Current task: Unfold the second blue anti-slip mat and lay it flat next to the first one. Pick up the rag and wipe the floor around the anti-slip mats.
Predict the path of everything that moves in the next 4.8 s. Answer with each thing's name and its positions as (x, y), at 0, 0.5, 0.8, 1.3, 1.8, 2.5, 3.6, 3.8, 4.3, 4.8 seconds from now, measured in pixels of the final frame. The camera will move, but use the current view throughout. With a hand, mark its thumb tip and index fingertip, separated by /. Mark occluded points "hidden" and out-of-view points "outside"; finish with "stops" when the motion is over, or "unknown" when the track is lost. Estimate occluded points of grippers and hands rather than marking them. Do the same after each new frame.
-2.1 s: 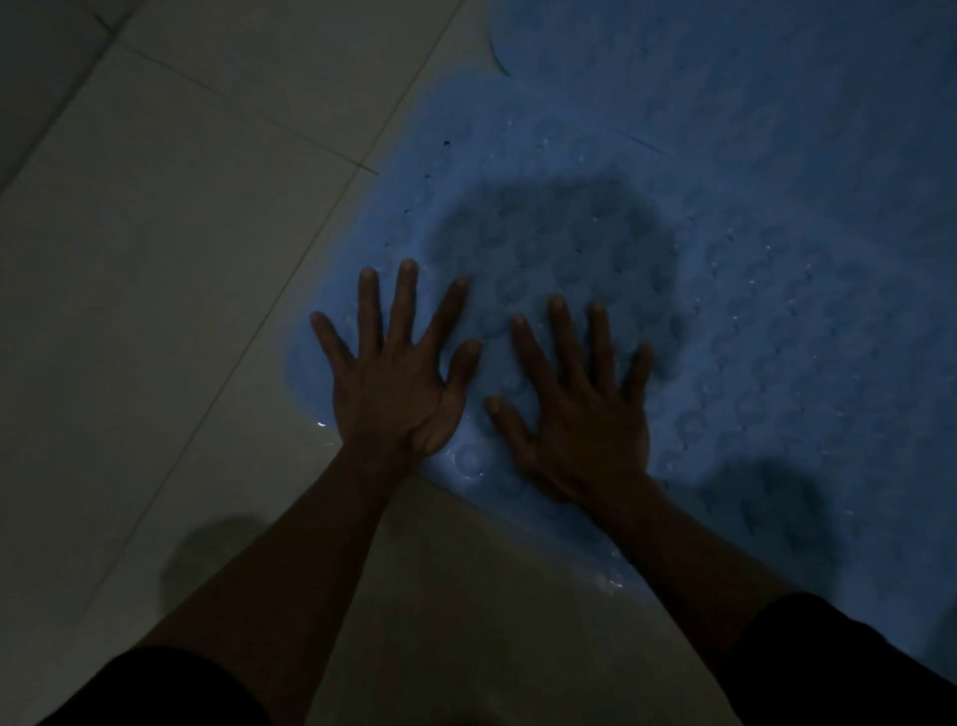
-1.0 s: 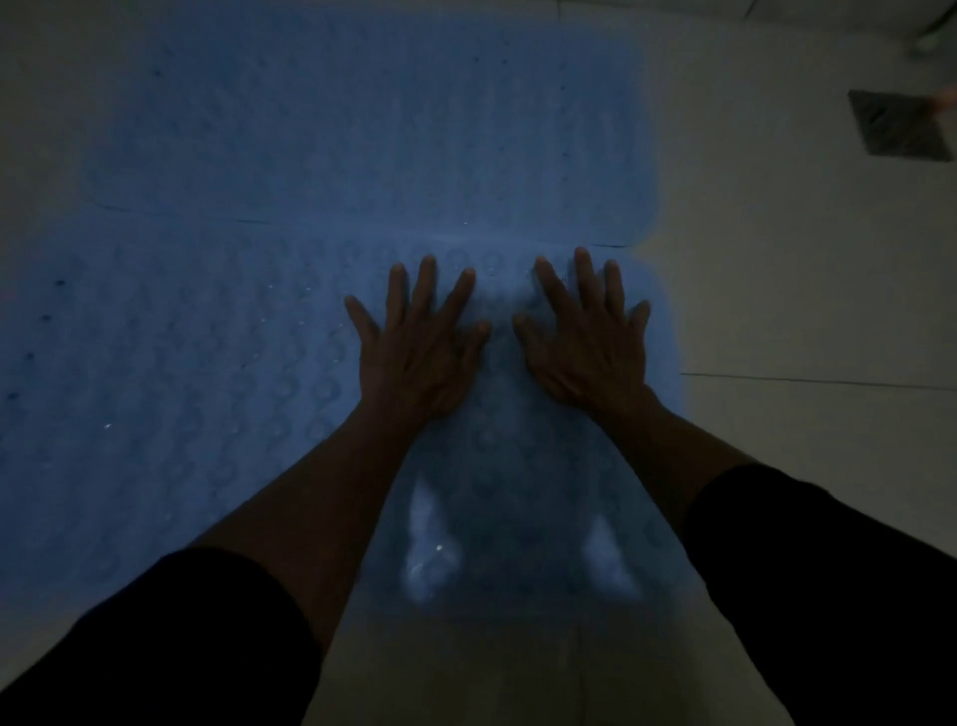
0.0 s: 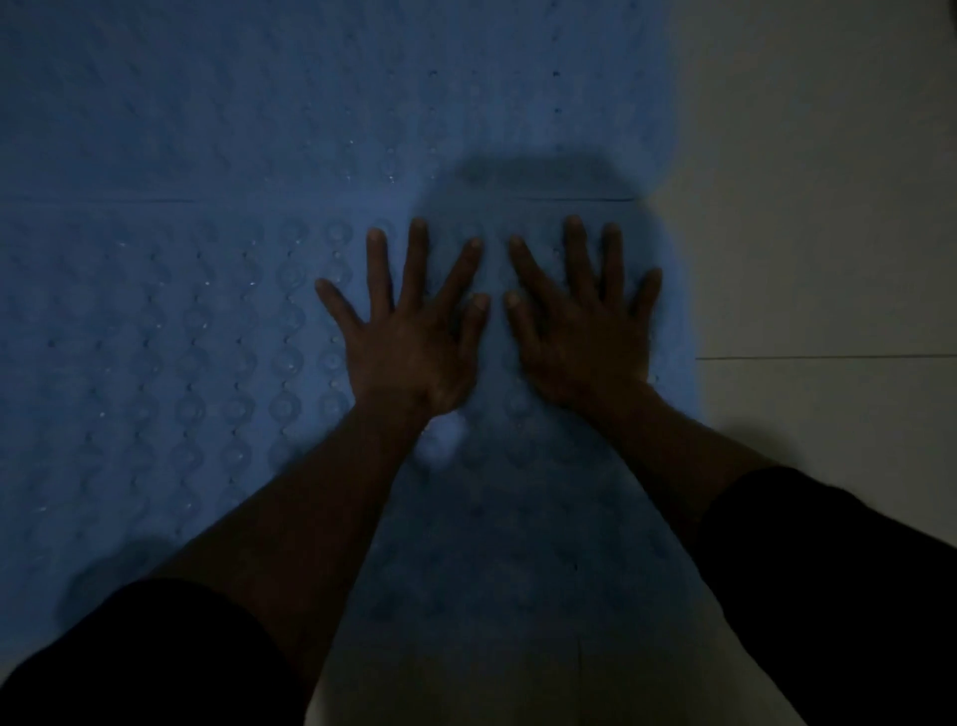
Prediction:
left hand: (477, 301)/(466, 241) (435, 484)/(409, 414) (429, 494)/(404, 426) (429, 497)/(411, 429) (413, 477)/(383, 404) (175, 301)/(132, 197) unknown
right hand: (517, 300)/(527, 241) (491, 495)/(515, 416) (491, 510)/(516, 430) (490, 511)/(516, 430) (475, 466)/(506, 407) (478, 359)/(481, 198) unknown

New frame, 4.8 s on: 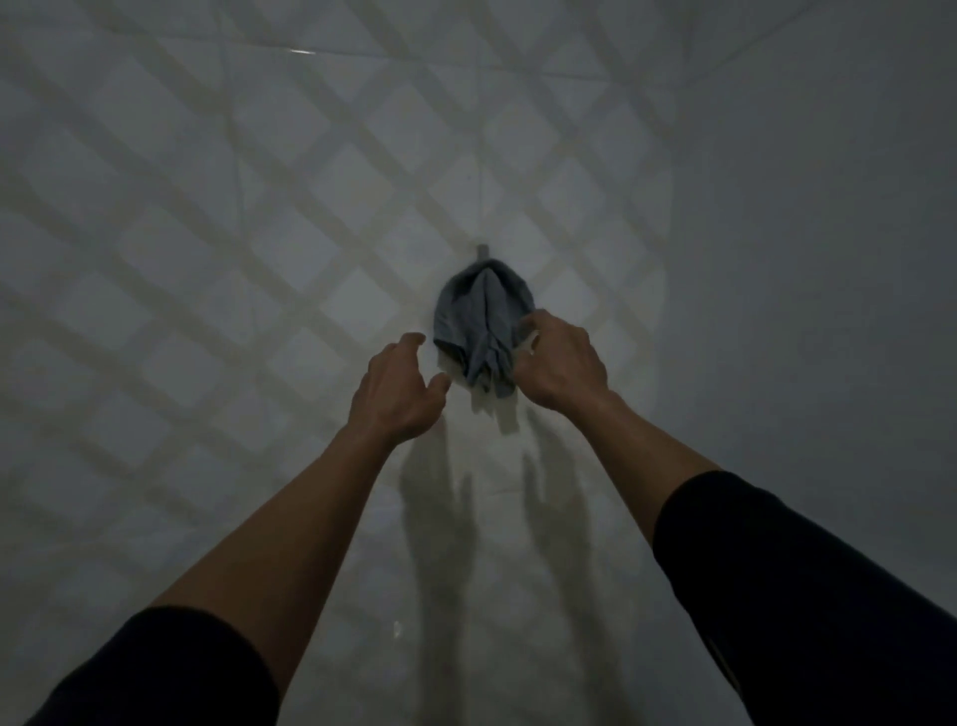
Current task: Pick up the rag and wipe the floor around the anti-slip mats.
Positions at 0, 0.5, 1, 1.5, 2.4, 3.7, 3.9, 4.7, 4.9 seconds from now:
gray cloth rag: (484, 320) (493, 320) (498, 292) (439, 442) outside outside outside outside outside
left hand: (450, 372)/(415, 335) (483, 309)/(450, 311) (440, 268)/(431, 278) (405, 436)/(380, 420) outside outside outside outside outside
right hand: (520, 353)/(525, 333) (523, 319)/(531, 312) (565, 263)/(567, 261) (479, 388)/(493, 388) outside outside outside outside outside

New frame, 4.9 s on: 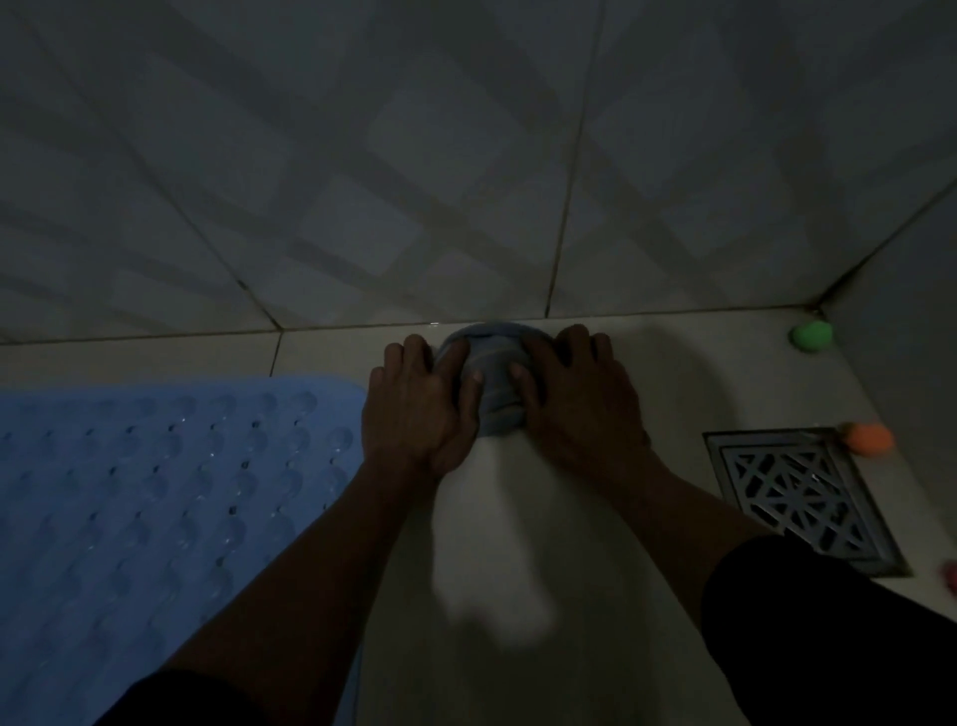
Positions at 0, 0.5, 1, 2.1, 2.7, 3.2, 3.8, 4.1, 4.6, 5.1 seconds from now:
gray cloth rag: (496, 376) (496, 428) (499, 495) (493, 708) outside outside outside hidden hidden hidden
left hand: (473, 371)/(457, 348) (477, 424)/(455, 395) (474, 487)/(458, 440) (460, 709)/(437, 618) outside outside outside unknown
right hand: (520, 365)/(532, 345) (516, 415)/(538, 363) (521, 481)/(532, 423) (530, 709)/(540, 619) outside outside outside unknown

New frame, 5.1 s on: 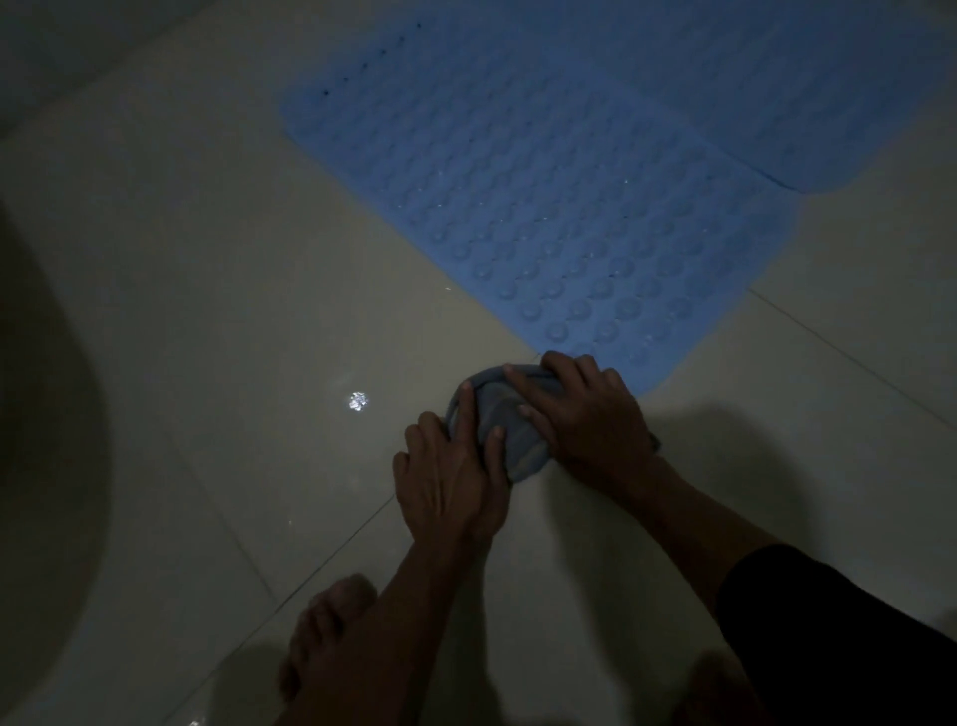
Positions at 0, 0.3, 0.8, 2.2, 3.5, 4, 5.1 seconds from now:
gray cloth rag: (505, 419) (495, 406) (446, 344) (307, 232) (237, 124) (266, 76) (352, 14)
left hand: (492, 428)/(459, 388) (478, 411)/(445, 374) (427, 344)/(398, 315) (289, 234)/(262, 223) (220, 118)/(200, 98) (252, 64)/(244, 41) (340, 2)/outside
right hand: (526, 397)/(519, 362) (521, 393)/(511, 352) (468, 324)/(460, 292) (318, 215)/(312, 188) (249, 104)/(257, 90) (281, 63)/(298, 50) (366, 3)/outside

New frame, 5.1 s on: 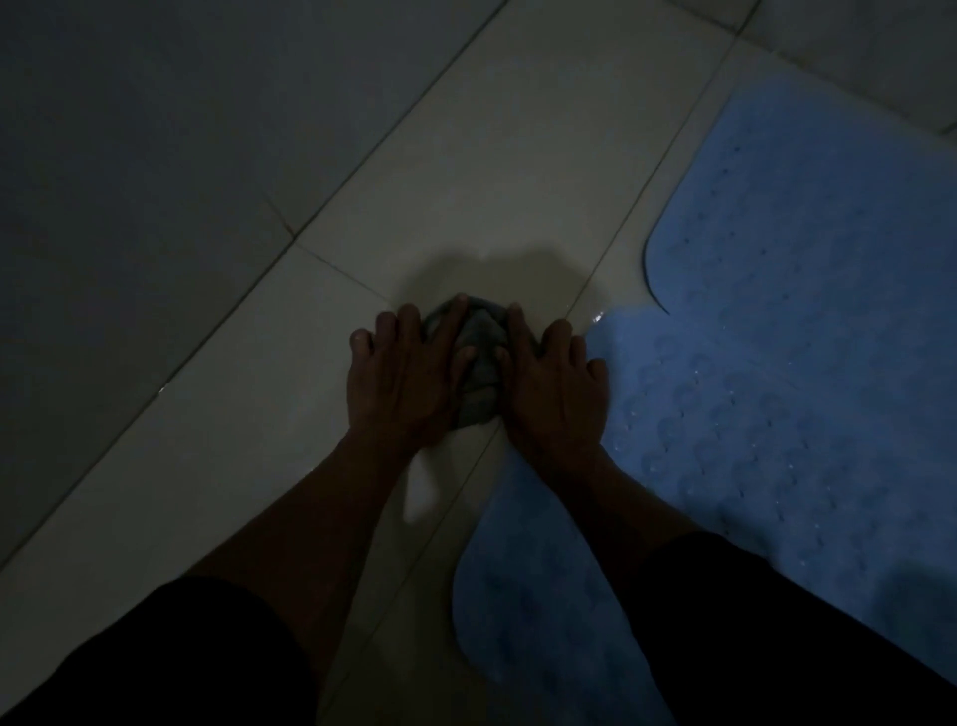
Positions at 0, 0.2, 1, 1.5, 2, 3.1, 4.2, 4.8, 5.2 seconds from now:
gray cloth rag: (481, 359) (501, 333) (573, 229) (600, 183) (661, 141) (719, 70) (811, 96) (876, 131) (912, 151)
left hand: (462, 347)/(448, 295) (484, 318)/(470, 270) (570, 211)/(548, 173) (601, 165)/(584, 130) (665, 113)/(659, 76) (710, 81)/(716, 22) (825, 62)/(801, 51) (884, 110)/(853, 90) (935, 125)/(895, 102)
right hand: (510, 348)/(531, 312) (528, 319)/(553, 288) (593, 236)/(613, 205) (617, 195)/(634, 179) (674, 163)/(703, 133) (720, 80)/(765, 40) (834, 92)/(842, 76) (912, 117)/(909, 112) (921, 170)/(933, 156)

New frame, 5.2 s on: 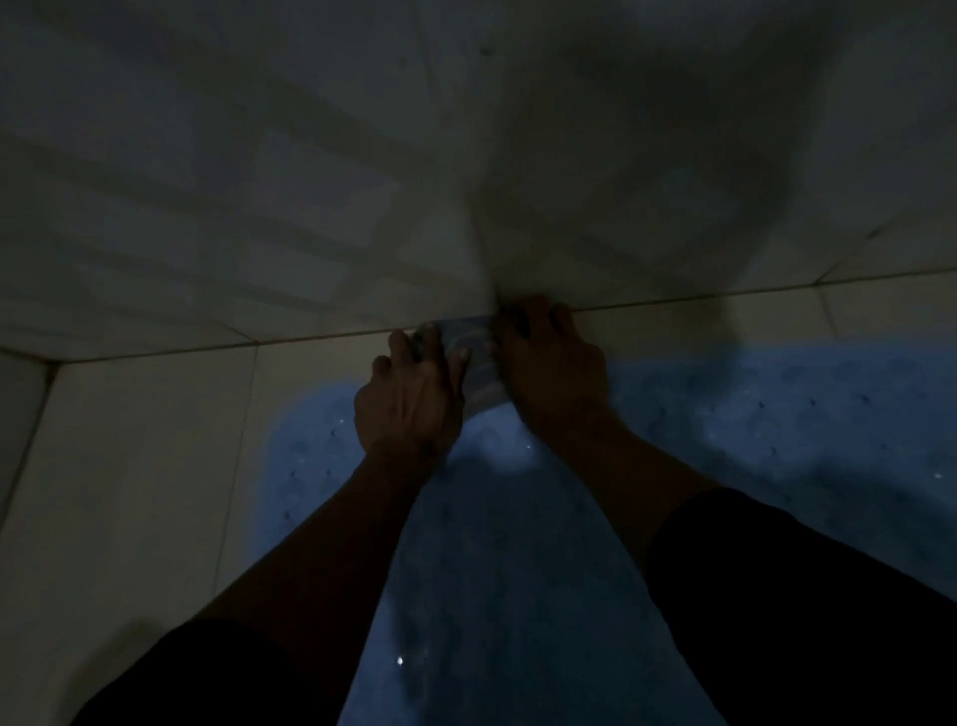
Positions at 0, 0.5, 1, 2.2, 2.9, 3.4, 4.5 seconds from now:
gray cloth rag: (477, 364) (531, 357) (571, 351) (774, 335) outside outside outside
left hand: (461, 351)/(426, 328) (521, 346)/(474, 320) (560, 353)/(525, 327) (765, 331)/(708, 312) outside/(905, 290) outside outside
right hand: (504, 369)/(508, 341) (560, 369)/(566, 340) (598, 350)/(603, 330) (797, 321)/(800, 288) outside outside outside

